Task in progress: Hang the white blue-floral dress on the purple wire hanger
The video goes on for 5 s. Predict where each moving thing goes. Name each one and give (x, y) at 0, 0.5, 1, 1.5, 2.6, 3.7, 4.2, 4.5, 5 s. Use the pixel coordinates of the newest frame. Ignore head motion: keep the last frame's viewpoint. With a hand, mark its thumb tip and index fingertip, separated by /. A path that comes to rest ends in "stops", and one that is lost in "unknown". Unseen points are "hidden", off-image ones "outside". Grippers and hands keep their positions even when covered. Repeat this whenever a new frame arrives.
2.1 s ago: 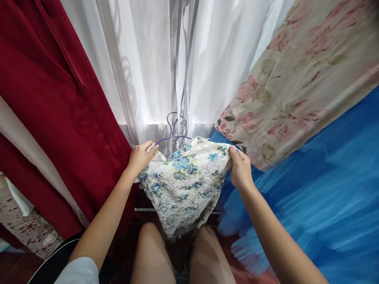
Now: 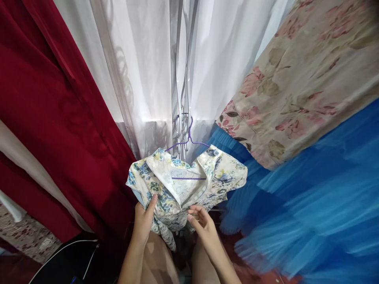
white blue-floral dress: (181, 197) (179, 199) (191, 197) (194, 191) (195, 201) (206, 202) (221, 199) (233, 224) (236, 226)
left hand: (155, 195)/(152, 188) (163, 202)/(159, 194) (175, 224)/(168, 214) (194, 230)/(195, 230) (191, 172)/(194, 166) (177, 186)/(177, 193) (243, 214)/(243, 205) (247, 216)/(248, 208) (200, 220)/(194, 220)
right hand: (190, 216)/(190, 212) (181, 210)/(184, 215) (193, 235)/(198, 244) (196, 228)/(198, 238) (203, 172)/(205, 179) (219, 206)/(222, 216) (224, 226)/(220, 216) unknown

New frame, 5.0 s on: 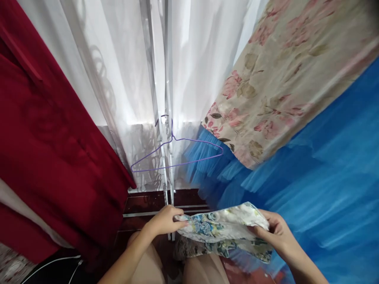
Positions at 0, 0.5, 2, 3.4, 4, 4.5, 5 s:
white blue-floral dress: (220, 230) (162, 204) (171, 204) hidden (151, 215) (159, 204) (158, 197)
purple wire hanger: (175, 151) (175, 151) (170, 151) hidden (147, 160) stops
left hand: (187, 226)/(181, 227) (119, 180)/(126, 179) (127, 171)/(129, 174) unknown
right hand: (249, 228)/(243, 226) (189, 166)/(188, 159) (227, 159)/(215, 164) (231, 254)/(204, 269) (171, 232)/(170, 229) (174, 235)/(181, 244) (163, 186)/(166, 195)

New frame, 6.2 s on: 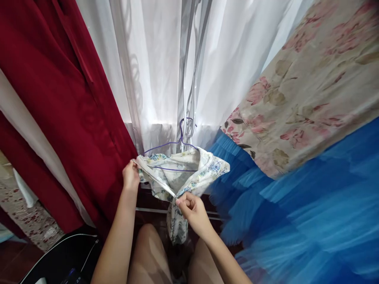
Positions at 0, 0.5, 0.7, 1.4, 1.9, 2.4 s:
white blue-floral dress: (184, 185) (200, 235) (206, 244) (190, 198) (179, 189) (182, 193)
purple wire hanger: (180, 155) (180, 155) (180, 155) (180, 155) (180, 155) (181, 146)
left hand: (133, 156)/(138, 161) (213, 212)/(217, 214) (217, 225)/(219, 208) (171, 209)/(166, 211) (140, 156)/(143, 154) (155, 151)/(154, 150)
right hand: (178, 200)/(183, 208) (201, 244)/(195, 225) (209, 241)/(202, 234) (207, 154)/(206, 156) (206, 157)/(203, 158) (225, 168)/(216, 170)

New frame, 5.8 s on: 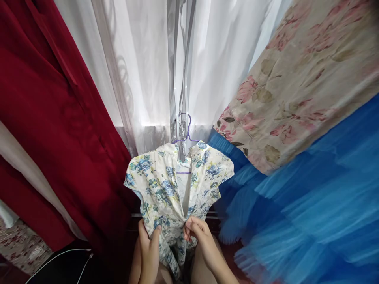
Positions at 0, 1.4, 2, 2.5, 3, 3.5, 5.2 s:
white blue-floral dress: (176, 201) (179, 195) (189, 191) (191, 195) (189, 192) (178, 188) (200, 222)
left hand: (157, 227)/(148, 218) (169, 154)/(173, 144) (175, 121)/(177, 123) (172, 128)/(174, 130) (184, 166)/(187, 169) (145, 144)/(146, 147) (239, 252)/(241, 260)
right hand: (188, 223)/(189, 236) (189, 163)/(184, 169) (189, 163)/(185, 169) (196, 165)/(193, 172) (189, 166)/(187, 175) (186, 183)/(186, 192) unknown

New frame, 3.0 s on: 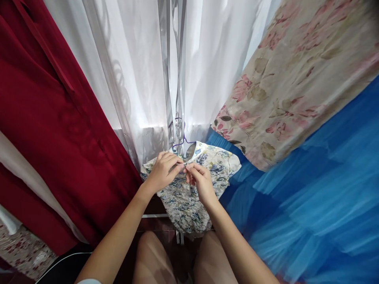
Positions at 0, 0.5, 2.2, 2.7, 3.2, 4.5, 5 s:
white blue-floral dress: (188, 191) (177, 187) (200, 219) (196, 259) (208, 238) (202, 200) (189, 200)
left hand: (183, 165)/(186, 168) (143, 146)/(145, 149) (237, 247)/(239, 254) (183, 271)/(192, 255) (157, 238)/(161, 244) (151, 161)/(149, 158) (146, 166)/(149, 163)
right hand: (188, 166)/(186, 174) (186, 182)/(186, 190) unknown

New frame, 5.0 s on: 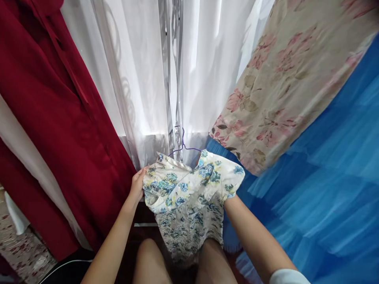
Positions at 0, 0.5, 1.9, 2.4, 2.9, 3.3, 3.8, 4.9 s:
white blue-floral dress: (187, 204) (186, 196) hidden hidden (166, 205) (166, 206) (175, 195) (174, 198)
purple wire hanger: (184, 151) (184, 148) hidden hidden (168, 161) stops

